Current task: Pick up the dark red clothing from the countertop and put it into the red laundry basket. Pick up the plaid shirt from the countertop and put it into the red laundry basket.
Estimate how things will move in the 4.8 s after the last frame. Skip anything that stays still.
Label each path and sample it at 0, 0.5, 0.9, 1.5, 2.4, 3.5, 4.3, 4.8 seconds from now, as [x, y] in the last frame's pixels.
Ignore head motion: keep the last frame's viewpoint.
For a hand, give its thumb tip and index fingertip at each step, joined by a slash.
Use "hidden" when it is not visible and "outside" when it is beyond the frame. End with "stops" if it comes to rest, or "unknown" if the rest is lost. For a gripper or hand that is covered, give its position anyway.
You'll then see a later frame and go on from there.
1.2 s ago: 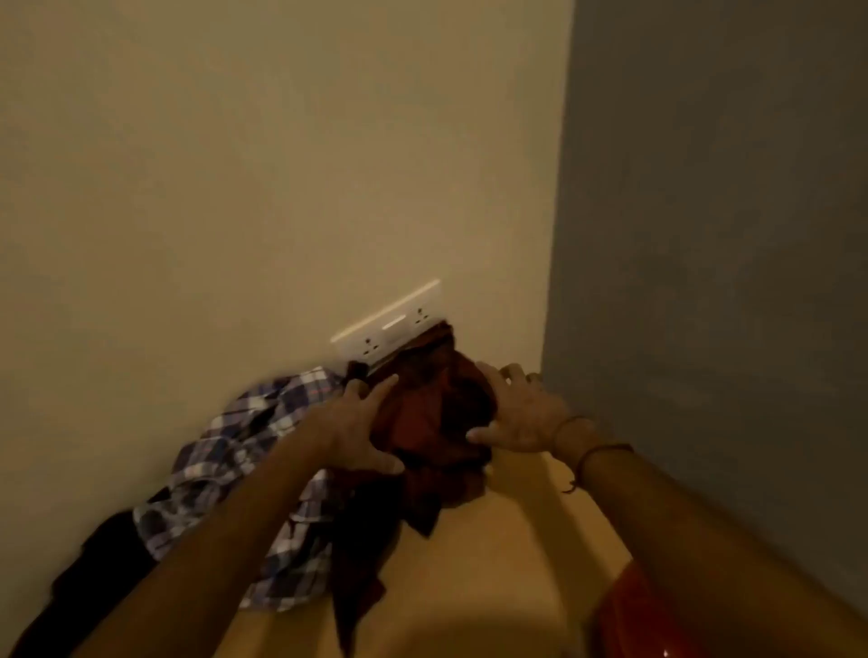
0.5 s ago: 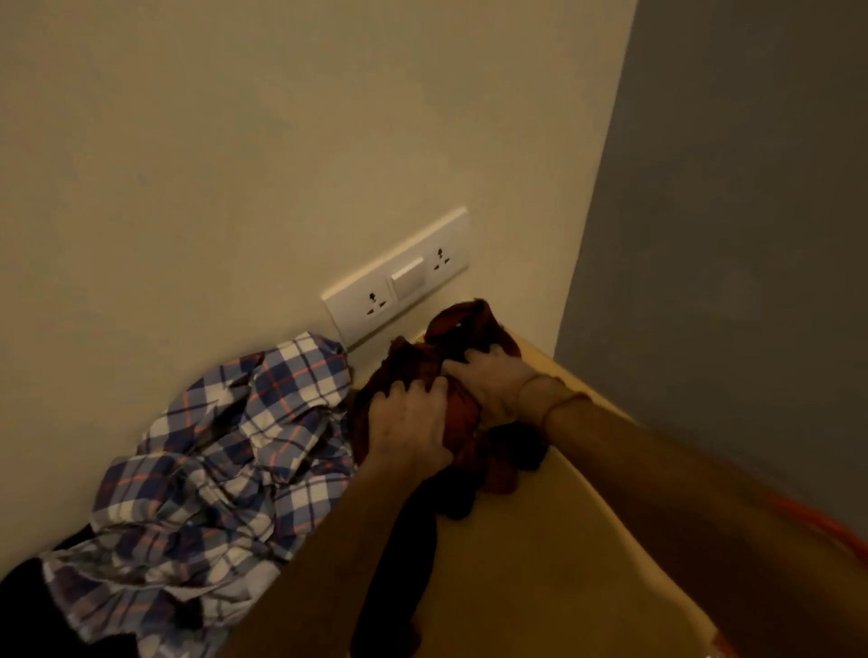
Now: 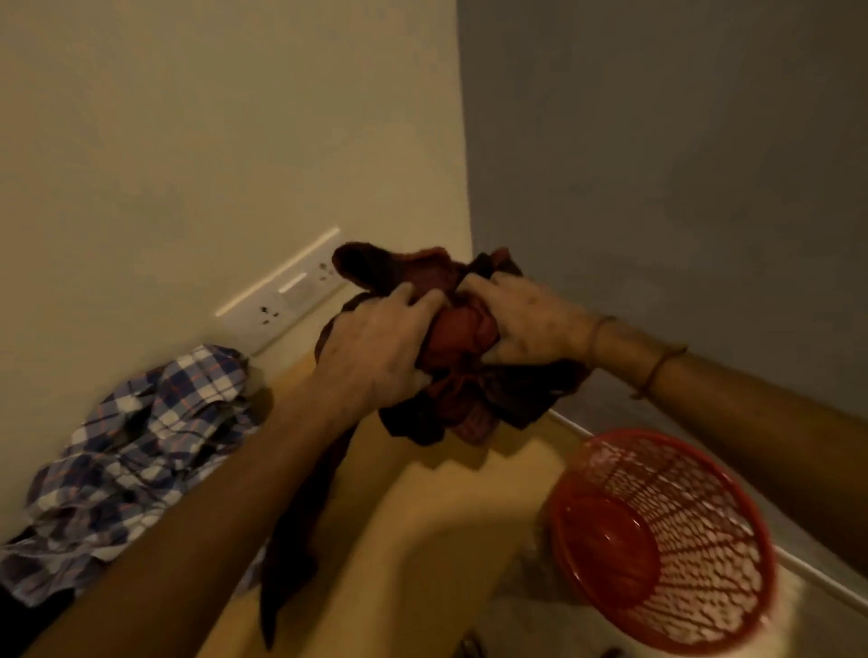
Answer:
dark red clothing: [454, 346] [727, 461] [650, 529] [617, 541] [617, 541] [617, 541] hidden hidden
plaid shirt: [129, 461] [129, 461] [129, 461] [129, 461] [129, 461] [516, 358] [683, 526] [678, 538]
left hand: [434, 378]/[444, 303] [701, 466]/[729, 427] [629, 521]/[652, 502] [644, 496]/[650, 472] [170, 546]/[93, 425] [513, 367]/[480, 281] [662, 538]/[681, 490] unknown
right hand: [471, 359]/[457, 296] [738, 476]/[745, 432] [656, 537]/[675, 506] [657, 506]/[652, 491] [209, 526]/[154, 399] [513, 353]/[498, 270] [668, 544]/[686, 496] unknown

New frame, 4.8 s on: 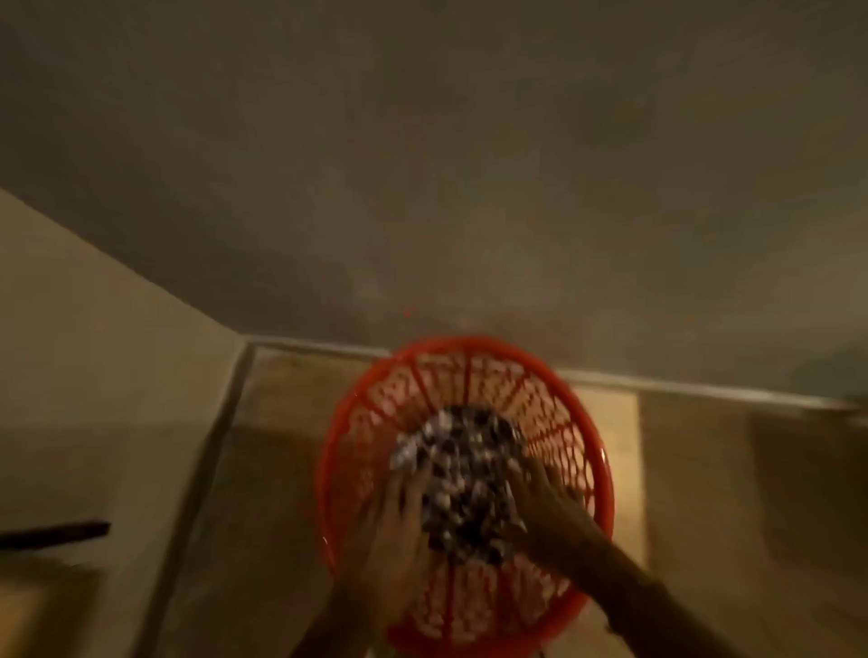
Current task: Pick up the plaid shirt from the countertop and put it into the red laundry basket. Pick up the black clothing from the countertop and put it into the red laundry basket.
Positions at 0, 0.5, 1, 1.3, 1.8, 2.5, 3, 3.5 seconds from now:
black clothing: hidden hidden hidden hidden hidden [356, 382] [475, 446] [491, 475]

